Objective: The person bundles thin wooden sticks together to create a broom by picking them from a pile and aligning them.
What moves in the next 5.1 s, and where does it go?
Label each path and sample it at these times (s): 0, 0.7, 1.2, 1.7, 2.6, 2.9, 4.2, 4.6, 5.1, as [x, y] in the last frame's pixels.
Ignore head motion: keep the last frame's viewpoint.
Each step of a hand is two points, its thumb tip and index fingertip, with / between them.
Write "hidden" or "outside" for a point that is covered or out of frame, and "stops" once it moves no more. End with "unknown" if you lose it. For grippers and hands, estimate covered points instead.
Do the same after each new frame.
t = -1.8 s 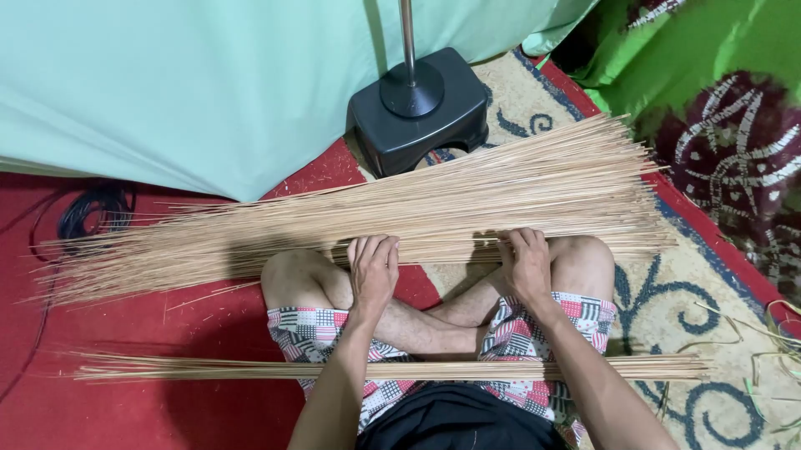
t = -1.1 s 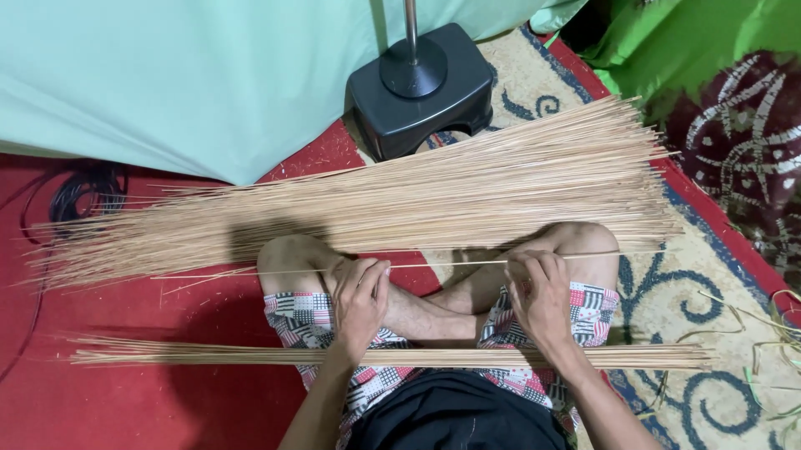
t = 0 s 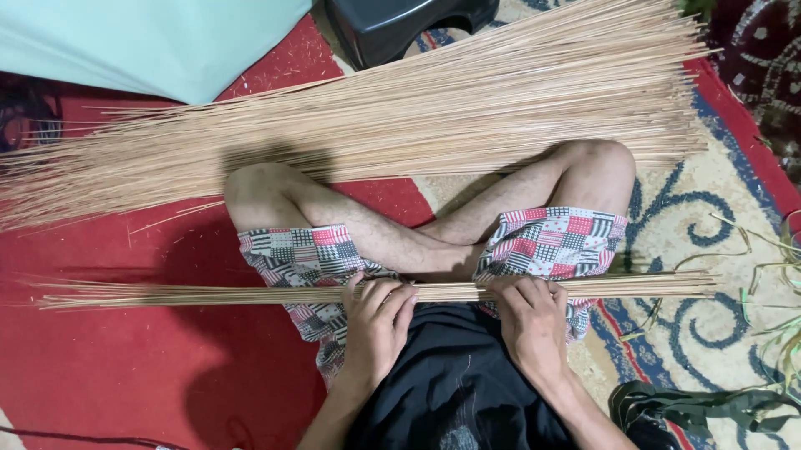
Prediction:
left hand: [415, 298]/[416, 288] [432, 298]/[432, 290] [429, 297]/[427, 288] [440, 299]/[427, 274] [402, 202]/[394, 184] [395, 186]/[391, 175] [395, 185]/[394, 172] [391, 175]/[397, 167] [394, 163]/[398, 157]
right hand: [494, 298]/[487, 283] [499, 298]/[501, 285] [514, 297]/[517, 284] [507, 289]/[517, 280] [491, 186]/[495, 175] [499, 174]/[501, 163] [493, 168]/[493, 166] [496, 159]/[496, 158] [501, 153]/[505, 151]

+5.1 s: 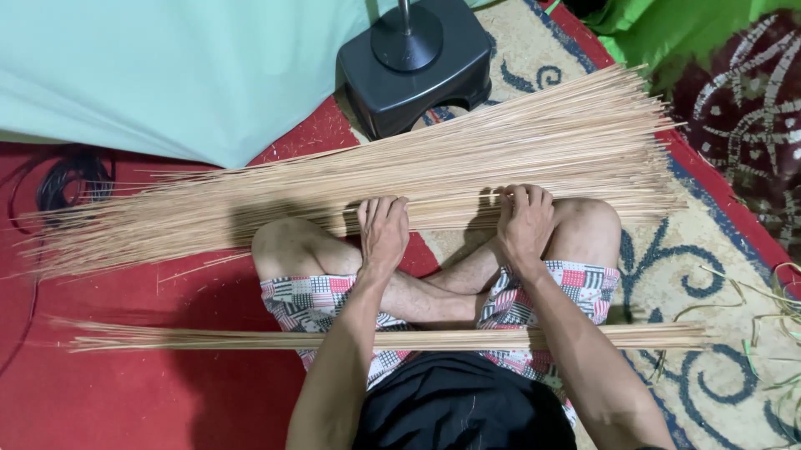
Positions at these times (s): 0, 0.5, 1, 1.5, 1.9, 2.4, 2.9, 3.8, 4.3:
thin wooden stick: hidden [428, 236] [407, 326] hidden hidden hidden hidden hidden hidden
left hand: [403, 206]/[407, 201] [406, 240]/[408, 234] [407, 331]/[404, 325] [412, 335]/[410, 328] [418, 334]/[416, 319] [420, 338]/[418, 323] [402, 313]/[402, 301] [390, 233]/[383, 213] [393, 234]/[386, 221]
right hand: [501, 197]/[505, 195] [521, 233]/[523, 233] [520, 322]/[521, 318] [516, 331]/[517, 324] [516, 330]/[516, 326] [510, 335]/[515, 325] [513, 287]/[517, 279] [511, 213]/[515, 200] [503, 211]/[504, 209]

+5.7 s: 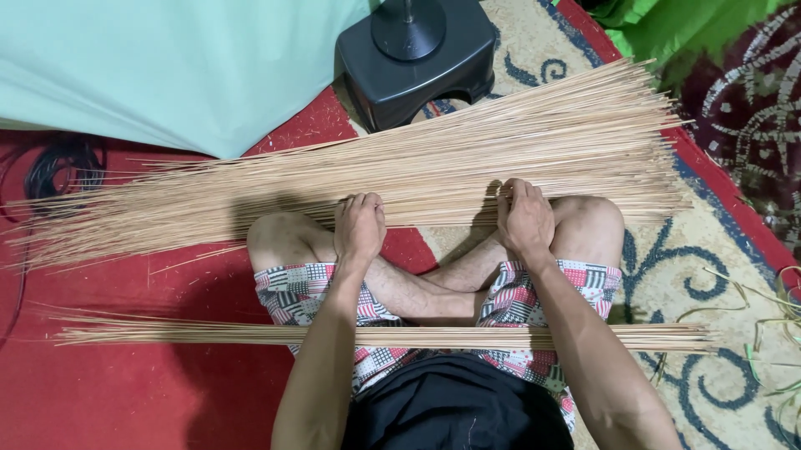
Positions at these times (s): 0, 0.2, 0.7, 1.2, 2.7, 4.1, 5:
thin wooden stick: hidden hidden [418, 197] [418, 258] hidden hidden hidden
left hand: [381, 208]/[380, 208] [382, 206]/[381, 204] [379, 208]/[381, 202] [381, 256]/[378, 252] [421, 343]/[417, 332] stops
right hand: [499, 201]/[507, 189] [502, 200]/[508, 189] [515, 196]/[518, 193] [528, 268]/[527, 261] [491, 345]/[497, 333] [479, 343]/[480, 337] [474, 341]/[483, 339]

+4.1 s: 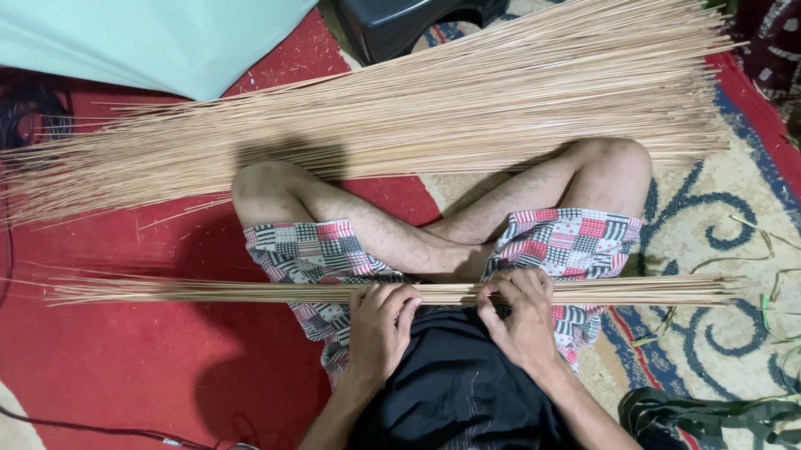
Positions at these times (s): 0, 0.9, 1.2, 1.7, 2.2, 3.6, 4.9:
left hand: [420, 301]/[417, 293] [423, 302]/[422, 292] [423, 300]/[423, 292] [424, 301]/[423, 290] [424, 299]/[423, 289] [422, 293]/[421, 289] [434, 293]/[421, 295]

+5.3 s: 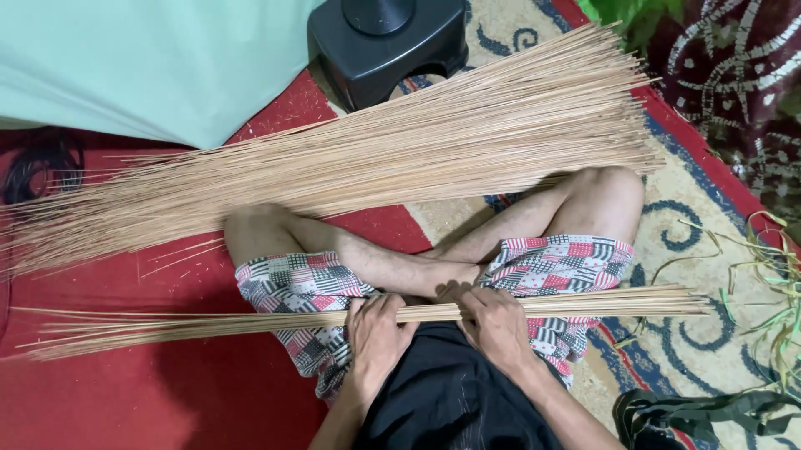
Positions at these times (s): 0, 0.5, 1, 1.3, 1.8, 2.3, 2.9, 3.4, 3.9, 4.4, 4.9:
small bundle of thin wooden sticks: [373, 316] [375, 317] [381, 322] [381, 322] [381, 322] [381, 322] [381, 322] [381, 322] [381, 322] [381, 322] [391, 313]
thin wooden stick: hidden hidden hidden hidden hidden hidden [395, 172] [393, 185] [391, 259] [389, 297] hidden
left hand: [413, 319]/[403, 308] [427, 335]/[410, 302] [404, 252]/[394, 238] [379, 208]/[370, 187] [371, 197]/[371, 182] [374, 199]/[373, 193] [368, 178]/[368, 173] [363, 190]/[364, 187] [362, 268]/[363, 257] [374, 305]/[374, 293] [385, 309]/[377, 301]
right hand: [466, 320]/[465, 303] [440, 335]/[451, 301] [470, 254]/[474, 240] [478, 198]/[480, 176] [489, 179]/[486, 169] [492, 177]/[489, 179] [496, 166]/[497, 164] [514, 173]/[511, 170] [525, 255]/[525, 245] [529, 296]/[530, 287] [516, 310]/[522, 307]

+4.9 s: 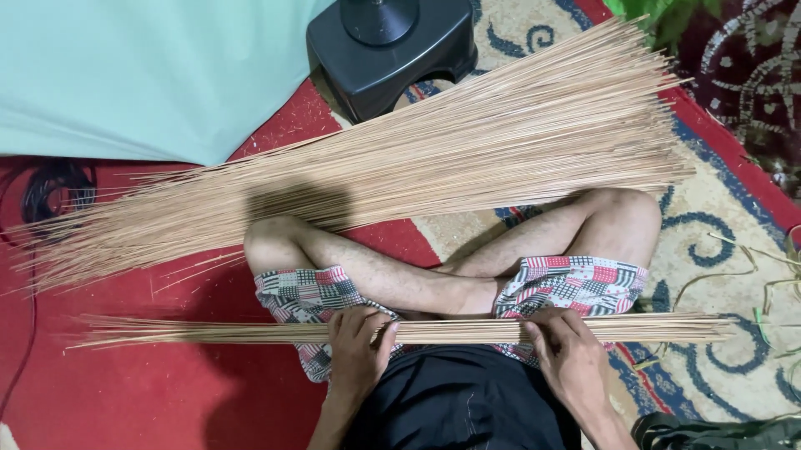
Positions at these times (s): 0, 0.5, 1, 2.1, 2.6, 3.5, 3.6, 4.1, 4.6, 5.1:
small bundle of thin wooden sticks: [400, 333] [398, 331] [402, 330] [421, 318] [418, 322] [414, 320] [413, 321] [400, 327] [386, 333] [383, 336]
left hand: [396, 326]/[388, 318] [431, 319]/[422, 306] [517, 339]/[516, 311] [521, 318]/[521, 300] [585, 295]/[596, 234] [580, 297]/[571, 259] [581, 299]/[565, 266] [530, 249]/[527, 240] [437, 292]/[431, 279] [379, 232]/[369, 219]
right hand: [530, 328]/[536, 324] [578, 296]/[621, 289] [577, 297]/[584, 292] [680, 372]/[705, 358] [618, 351]/[591, 293] [621, 338]/[586, 304] [618, 337]/[585, 305] [613, 341]/[588, 304] [503, 316]/[512, 295] [482, 233]/[489, 215]

